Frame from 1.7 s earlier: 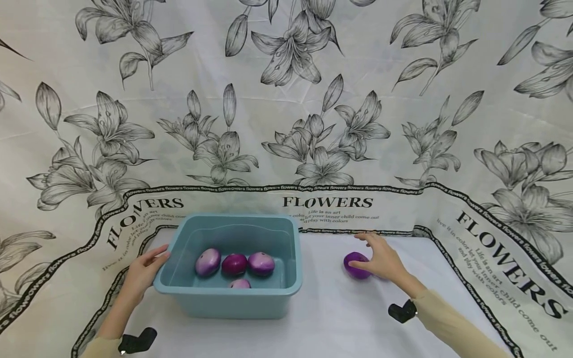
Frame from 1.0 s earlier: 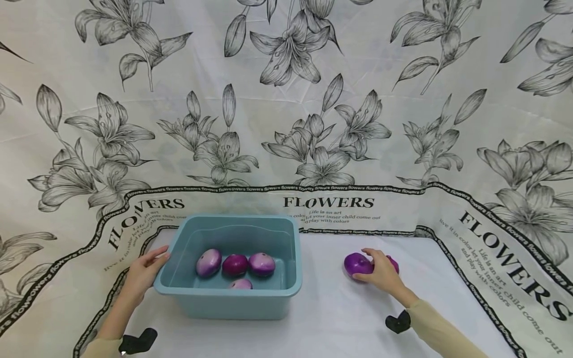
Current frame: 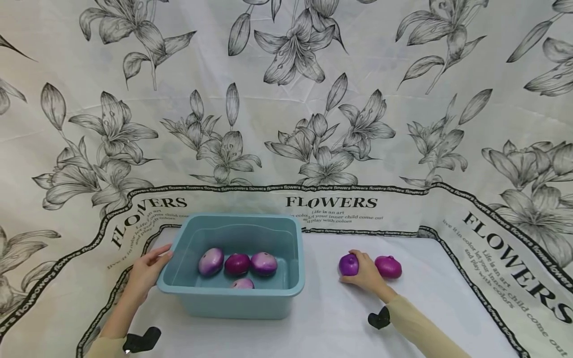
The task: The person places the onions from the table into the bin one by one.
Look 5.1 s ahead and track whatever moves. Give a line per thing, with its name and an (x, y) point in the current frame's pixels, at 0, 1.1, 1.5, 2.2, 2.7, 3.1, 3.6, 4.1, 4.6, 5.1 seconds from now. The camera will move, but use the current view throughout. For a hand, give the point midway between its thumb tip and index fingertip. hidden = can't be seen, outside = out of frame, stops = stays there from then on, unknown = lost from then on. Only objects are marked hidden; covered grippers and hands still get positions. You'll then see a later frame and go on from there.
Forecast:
dark purple onion: (350, 266) (343, 242) (329, 225) (288, 207) (254, 212) (241, 224) (245, 248) (248, 250) (249, 248) (252, 249)
right hand: (353, 264) (346, 241) (332, 224) (289, 208) (257, 213) (245, 226) (249, 249) (254, 251) (255, 249) (258, 226)

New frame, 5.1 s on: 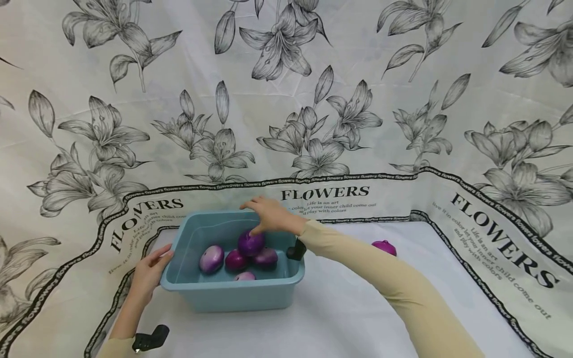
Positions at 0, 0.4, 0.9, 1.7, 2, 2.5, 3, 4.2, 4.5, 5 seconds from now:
magenta onion: (383, 250) (383, 250) (383, 250) (383, 250) (383, 250) (384, 250) (383, 249) (369, 242) (354, 233) (327, 207)
right hand: (255, 221) (278, 197) (326, 193) (375, 226) (383, 234) (388, 242) (385, 244) (370, 241) (356, 233) (328, 209)

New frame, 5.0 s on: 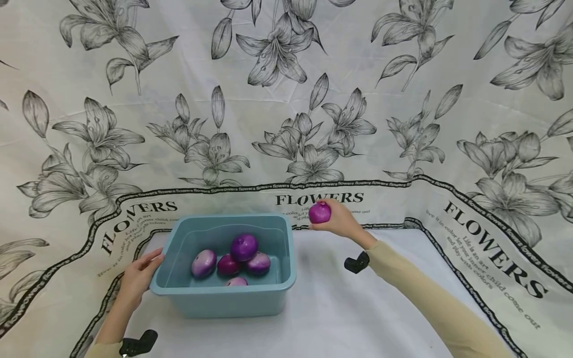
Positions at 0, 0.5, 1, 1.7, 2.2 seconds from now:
magenta onion: (320, 213) (270, 215) (228, 232) (220, 253) (222, 250)
right hand: (322, 214) (273, 217) (232, 236) (229, 255) (232, 250)

